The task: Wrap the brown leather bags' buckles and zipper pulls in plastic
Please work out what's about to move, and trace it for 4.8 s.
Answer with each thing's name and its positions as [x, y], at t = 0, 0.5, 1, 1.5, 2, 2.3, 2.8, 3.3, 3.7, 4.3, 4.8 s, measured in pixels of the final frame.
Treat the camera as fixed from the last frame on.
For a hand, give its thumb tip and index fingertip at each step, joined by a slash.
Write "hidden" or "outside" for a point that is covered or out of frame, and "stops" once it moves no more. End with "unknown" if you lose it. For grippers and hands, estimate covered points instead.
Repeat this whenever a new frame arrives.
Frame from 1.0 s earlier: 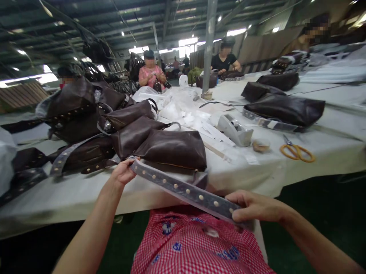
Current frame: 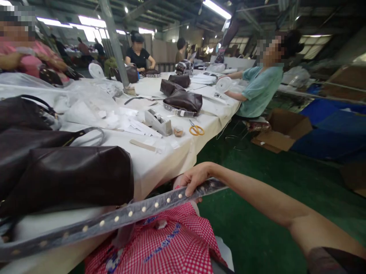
brown leather bag with plastic-covered studded strap: [74, 180] [95, 183] [75, 186] [36, 192] [22, 193] [20, 191] [40, 190] [43, 191] [36, 192] [25, 189] [41, 189]

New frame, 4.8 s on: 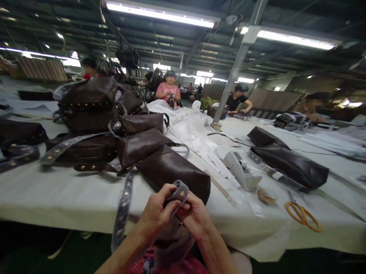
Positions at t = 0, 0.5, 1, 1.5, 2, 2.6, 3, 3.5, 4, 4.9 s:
brown leather bag with plastic-covered studded strap: [173, 174] [175, 173] [176, 172] [175, 172] [175, 172] [175, 171] [174, 170] [173, 171] [174, 170] [163, 178]
left hand: [178, 202]/[180, 194] [176, 197]/[173, 203] [183, 200]/[170, 204] [187, 205]/[180, 197] [180, 207]/[181, 205] [183, 209]/[185, 200] [183, 202]/[180, 206] [182, 208]/[184, 200] [184, 203]/[180, 203] [200, 201]/[200, 198]
right hand: [179, 193]/[181, 191] [184, 195]/[182, 196] [184, 207]/[173, 187] [189, 200]/[183, 187] [183, 192]/[179, 188] [182, 196]/[184, 188] [181, 199]/[178, 191] [187, 198]/[188, 188] [184, 194]/[177, 189] [200, 189]/[200, 182]

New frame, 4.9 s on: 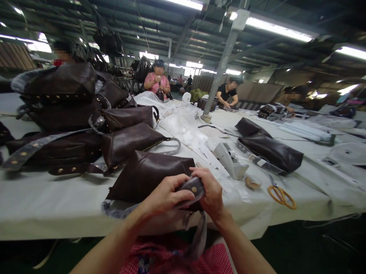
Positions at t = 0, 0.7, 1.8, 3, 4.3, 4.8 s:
brown leather bag with plastic-covered studded strap: [153, 177] [154, 179] [156, 181] [167, 188] stops
left hand: [193, 198]/[193, 194] [181, 203]/[184, 196] [179, 201]/[182, 202] [163, 242]/[174, 232] [154, 261]/[170, 251] [171, 250]/[185, 226]
right hand: [193, 185]/[192, 178] [182, 189]/[184, 181] [183, 188]/[186, 178] [189, 226]/[192, 222] [191, 241]/[190, 232] [196, 257]/[190, 243]

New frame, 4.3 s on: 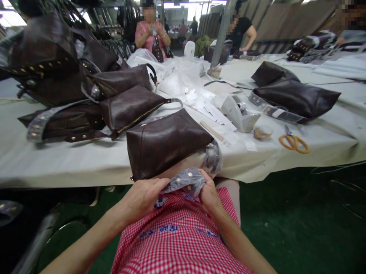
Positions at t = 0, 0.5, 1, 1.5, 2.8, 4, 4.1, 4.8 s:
brown leather bag with plastic-covered studded strap: [168, 143] [167, 143] [170, 140] [171, 136] [174, 134] [166, 139] stops
left hand: [159, 192]/[172, 186] [172, 185]/[184, 170] [174, 178]/[180, 181] [158, 191]/[158, 197] [175, 176]/[180, 164] [201, 162]/[199, 154] [202, 163]/[203, 154] [204, 158]/[196, 159]
right hand: [191, 180]/[190, 175] [195, 189]/[189, 181] [202, 184]/[195, 172] [219, 198]/[217, 203] [242, 191]/[233, 185] [202, 156]/[204, 155] [201, 156]/[202, 154] [209, 163]/[202, 160]

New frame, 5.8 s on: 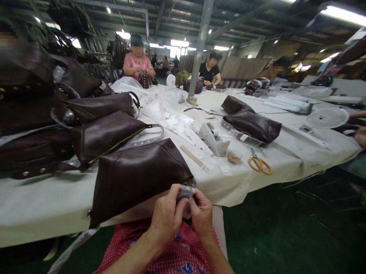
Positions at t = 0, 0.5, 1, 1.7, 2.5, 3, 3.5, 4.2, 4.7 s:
left hand: [185, 199]/[185, 195] [193, 208]/[197, 207] [184, 210]/[187, 201] [181, 195]/[172, 197] [185, 210]/[184, 201] [176, 212]/[177, 214] [179, 213]/[181, 212] [175, 207]/[175, 211] [176, 209]/[177, 213]
right hand: [187, 197]/[185, 198] [190, 198]/[198, 199] [188, 199]/[186, 200] [191, 203]/[185, 188] [183, 200]/[179, 189] [177, 204]/[174, 192] [178, 202]/[177, 195] [175, 195]/[174, 187] [176, 200]/[174, 187]

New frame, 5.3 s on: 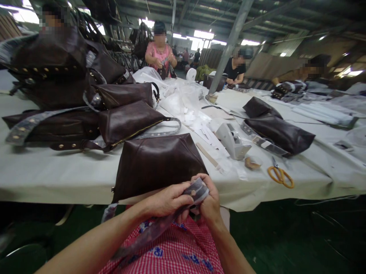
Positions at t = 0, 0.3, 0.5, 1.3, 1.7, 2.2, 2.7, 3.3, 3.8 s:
brown leather bag with plastic-covered studded strap: [159, 165] [160, 165] [161, 164] [160, 165] [161, 162] [163, 163] [168, 174] [168, 171] [173, 158]
left hand: [196, 201]/[198, 203] [198, 202]/[196, 206] [195, 198]/[199, 203] [193, 198]/[192, 203] [196, 190]/[198, 192] [197, 195]/[195, 199] [193, 225]/[195, 222] [189, 216]/[189, 211] [188, 190]/[192, 185]
right hand: [195, 190]/[195, 182] [194, 192]/[190, 187] [197, 189]/[196, 182] [190, 191]/[189, 180] [198, 179]/[201, 172] [197, 183]/[197, 176] [198, 207]/[199, 201] [221, 198]/[218, 191] [220, 187]/[214, 193]

